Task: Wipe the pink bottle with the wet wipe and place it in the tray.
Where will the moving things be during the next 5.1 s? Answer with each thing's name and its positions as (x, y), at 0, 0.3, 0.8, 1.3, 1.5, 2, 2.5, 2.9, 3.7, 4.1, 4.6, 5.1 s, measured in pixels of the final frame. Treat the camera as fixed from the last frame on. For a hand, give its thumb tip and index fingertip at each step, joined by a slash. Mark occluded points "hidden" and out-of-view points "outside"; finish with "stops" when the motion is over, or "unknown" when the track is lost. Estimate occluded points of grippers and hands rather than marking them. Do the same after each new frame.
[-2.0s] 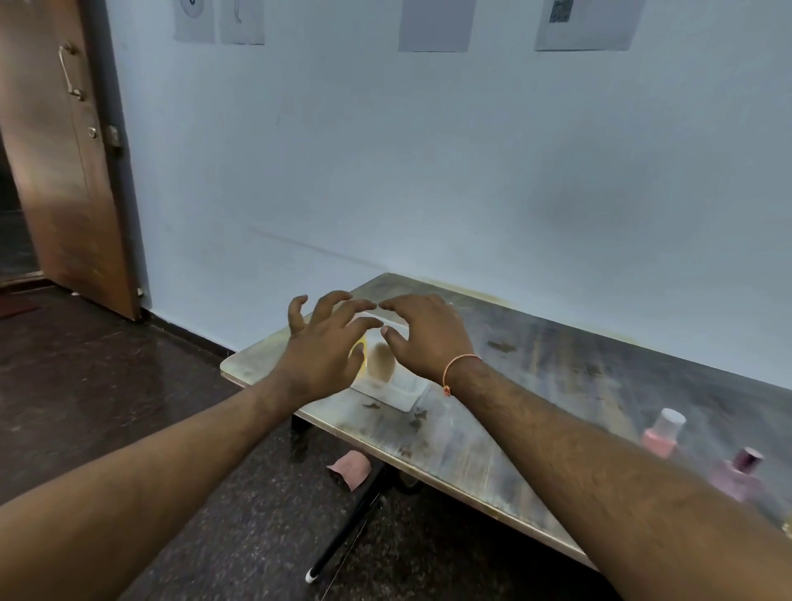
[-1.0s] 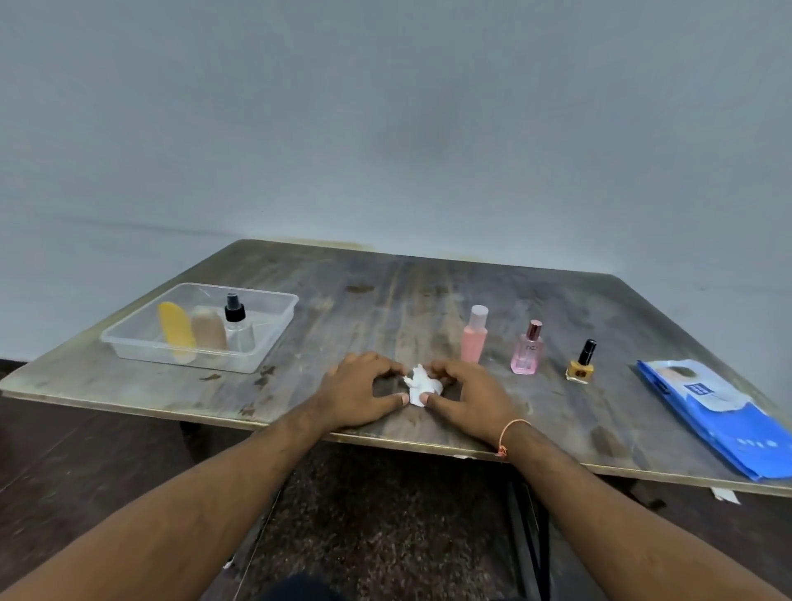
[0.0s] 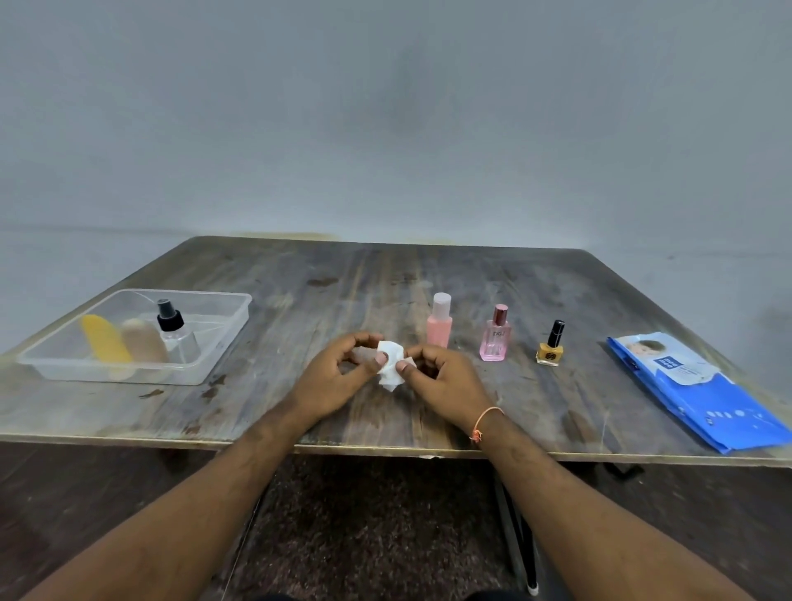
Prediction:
white wet wipe: (392, 366) (382, 363) (385, 354) (399, 377) (393, 365) (390, 364) (390, 379) (402, 380) (460, 360) (463, 363) (414, 375) (382, 366)
pink bottle with white cap: (439, 322) (439, 322) (439, 322) (439, 322) (439, 322) (439, 322) (439, 322) (439, 322) (438, 323) (408, 344) (351, 382) (357, 394)
left hand: (384, 354)/(385, 345) (358, 343)/(368, 348) (350, 340)/(361, 344) (377, 356)/(389, 358) (362, 344)/(372, 348) (375, 353)/(375, 356) (378, 357)/(387, 377) (397, 365)/(399, 369) (438, 329)/(432, 311) (406, 338)/(409, 326) (336, 378)/(334, 333) (346, 428)/(351, 357)
right hand: (400, 366)/(397, 362) (406, 367)/(401, 356) (428, 359)/(425, 349) (405, 364)/(405, 341) (412, 383)/(400, 355) (407, 372)/(402, 350) (392, 383)/(399, 348) (401, 388)/(404, 363) (465, 366)/(467, 354) (462, 362)/(464, 355) (412, 371)/(412, 364) (377, 370)/(376, 367)

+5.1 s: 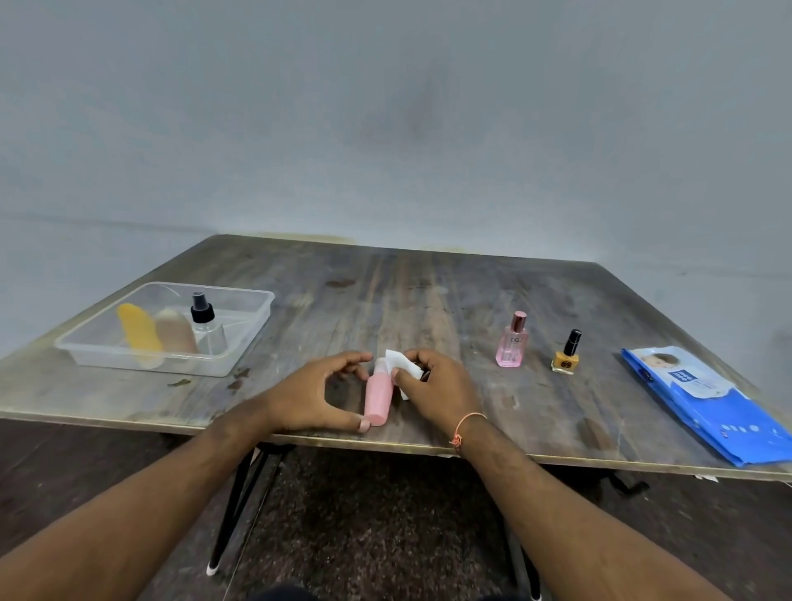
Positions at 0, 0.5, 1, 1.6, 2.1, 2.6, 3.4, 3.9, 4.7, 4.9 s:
white wet wipe: (402, 367) (393, 367) (370, 400) (370, 396) (382, 378) (389, 374) (389, 362) (379, 369) (380, 368) (372, 405)
pink bottle with white cap: (379, 393) (378, 385) (374, 376) (375, 383) (376, 388) (377, 385) (381, 384) (378, 390) (382, 394) (382, 385)
left hand: (368, 425)/(372, 357) (383, 422)/(380, 327) (379, 422)/(374, 331) (382, 432)/(375, 334) (383, 431)/(376, 333) (384, 428)/(375, 330) (391, 429)/(377, 326) (384, 430)/(385, 341) (395, 445)/(389, 342) (393, 442)/(388, 343)
right hand: (398, 371)/(397, 368) (393, 375)/(386, 369) (376, 412)/(366, 402) (376, 408)/(368, 395) (391, 389)/(384, 382) (390, 374)/(390, 366) (394, 375)/(395, 364) (386, 380)/(383, 366) (388, 382)/(387, 371) (378, 413)/(377, 405)

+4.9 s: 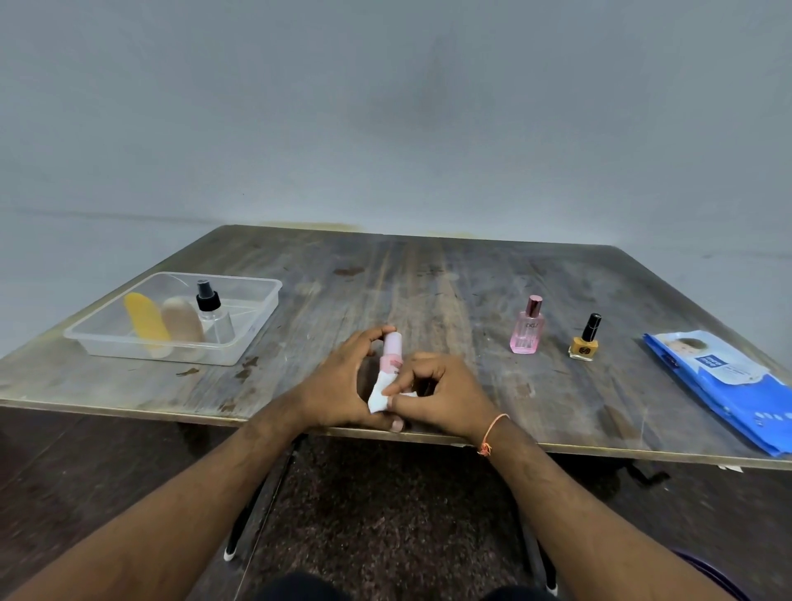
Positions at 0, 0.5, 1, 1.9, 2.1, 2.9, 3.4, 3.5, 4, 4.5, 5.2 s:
white wet wipe: (381, 392) (392, 353) (390, 360) (388, 361) (383, 396) (400, 362) (394, 358) (389, 362) (383, 378) (382, 386) (393, 361)
pink bottle with white cap: (391, 371) (392, 382) (389, 387) (390, 384) (390, 374) (386, 369) (388, 383) stops
left hand: (404, 429)/(397, 328) (404, 427)/(397, 334) (392, 424)/(402, 338) (400, 425)/(392, 331) (399, 421)/(391, 329) (398, 418)/(389, 317) (406, 428)/(396, 322) (404, 434)/(395, 334) (408, 436)/(397, 350) (406, 445)/(398, 338) (410, 429)/(409, 356)
right hand: (388, 400)/(387, 392) (401, 363)/(398, 354) (396, 369)/(392, 361) (396, 373)/(391, 367) (396, 403)/(389, 401) (403, 377)/(406, 368) (401, 367)/(399, 359) (397, 371)/(396, 364) (390, 383)/(390, 379) (389, 395)/(391, 391) (395, 367)/(395, 367)

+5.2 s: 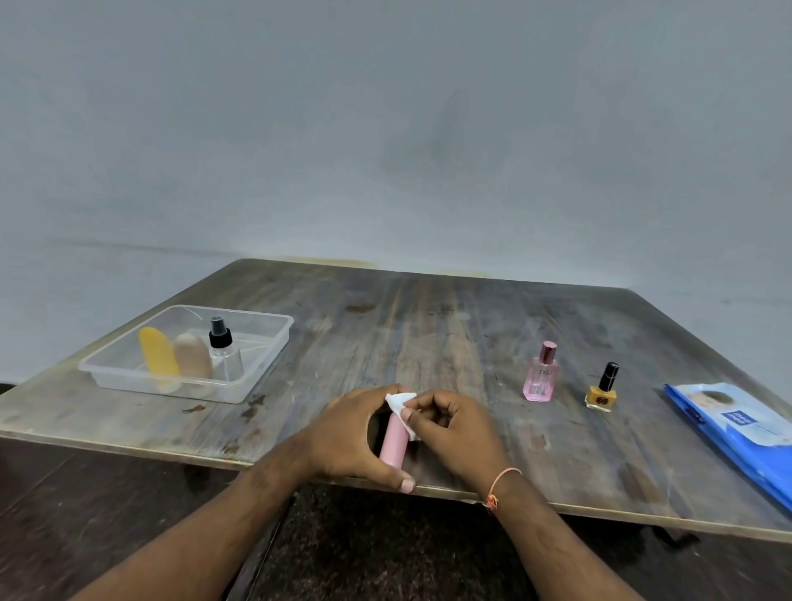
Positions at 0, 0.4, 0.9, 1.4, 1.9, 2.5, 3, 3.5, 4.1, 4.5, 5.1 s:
white wet wipe: (402, 406) (385, 434) (404, 394) (420, 386) (433, 382) (444, 377) (411, 400) (414, 399) (414, 400) (413, 400) (416, 391)
pink bottle with white cap: (397, 435) (394, 421) (393, 422) (402, 424) (407, 431) (413, 411) (403, 502) hidden hidden hidden hidden
left hand: (418, 482)/(419, 401) (410, 479)/(400, 375) (411, 478)/(400, 370) (418, 487)/(412, 363) (418, 496)/(421, 375) (407, 442)/(414, 421) (394, 426)/(402, 434) (390, 426)/(401, 432) (392, 425)/(400, 432) (408, 427)/(410, 428) (402, 406)/(401, 431)
right hand: (404, 413)/(405, 413) (392, 445)/(394, 439) (408, 407)/(414, 395) (413, 406)/(421, 373) (425, 393)/(425, 374) (437, 385)/(439, 370) (405, 410)/(404, 394) (408, 405)/(406, 395) (409, 408)/(407, 395) (410, 411)/(406, 397) (412, 399)/(407, 396)

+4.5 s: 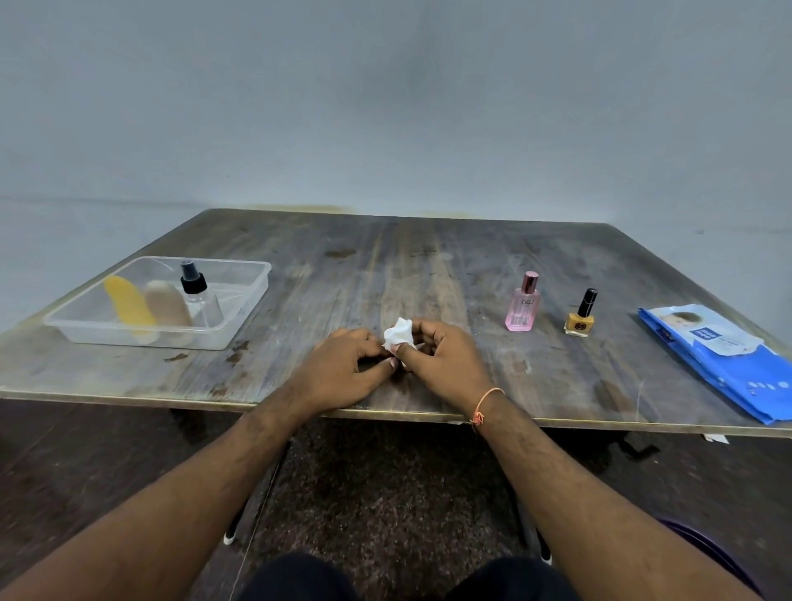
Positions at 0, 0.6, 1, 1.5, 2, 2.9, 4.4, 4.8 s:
white wet wipe: (398, 335) (401, 325) (462, 319) (524, 317) (572, 308) (542, 307) (419, 313) (410, 334)
clear pink perfume bottle with metallic cap: (523, 304) (523, 304) (523, 304) (523, 304) (523, 304) (457, 319) (413, 325) (415, 322)
left hand: (394, 361)/(396, 362) (387, 341)/(388, 365) (385, 344)/(396, 353) (419, 343)/(415, 350) (514, 331)/(494, 300) (459, 345)/(449, 309) (416, 351)/(410, 287) (417, 360)/(412, 290)
right hand: (396, 344)/(391, 332) (397, 332)/(392, 331) (457, 318)/(456, 311) (518, 317)/(519, 309) (565, 308)/(565, 297) (535, 313)/(539, 309) (433, 323)/(429, 311) (420, 344)/(415, 334)

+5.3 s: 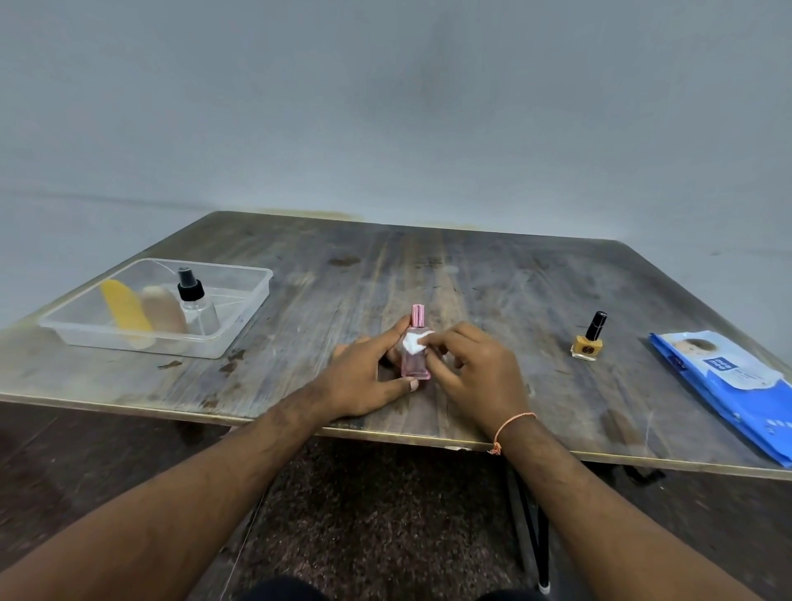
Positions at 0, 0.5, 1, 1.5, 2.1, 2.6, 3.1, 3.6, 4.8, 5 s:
white wet wipe: (416, 342) (410, 373) (434, 333) (423, 339) (415, 336) (411, 338) (402, 375) (412, 350) (410, 361) (420, 341)
left hand: (417, 383)/(409, 311) (413, 382)/(407, 313) (416, 387)/(409, 315) (418, 383)/(412, 313) (418, 360)/(419, 322) (413, 364)/(419, 336) (399, 335)/(416, 345) (400, 339)/(417, 340) (406, 343)/(419, 351) (408, 342)/(417, 349)
right hand: (431, 353)/(425, 342) (415, 376)/(423, 376) (441, 343)/(438, 335) (435, 352)/(432, 342) (430, 349)/(424, 336) (428, 352)/(421, 336) (417, 380)/(407, 375) (425, 356)/(416, 347) (420, 366)/(412, 358) (435, 346)/(428, 334)

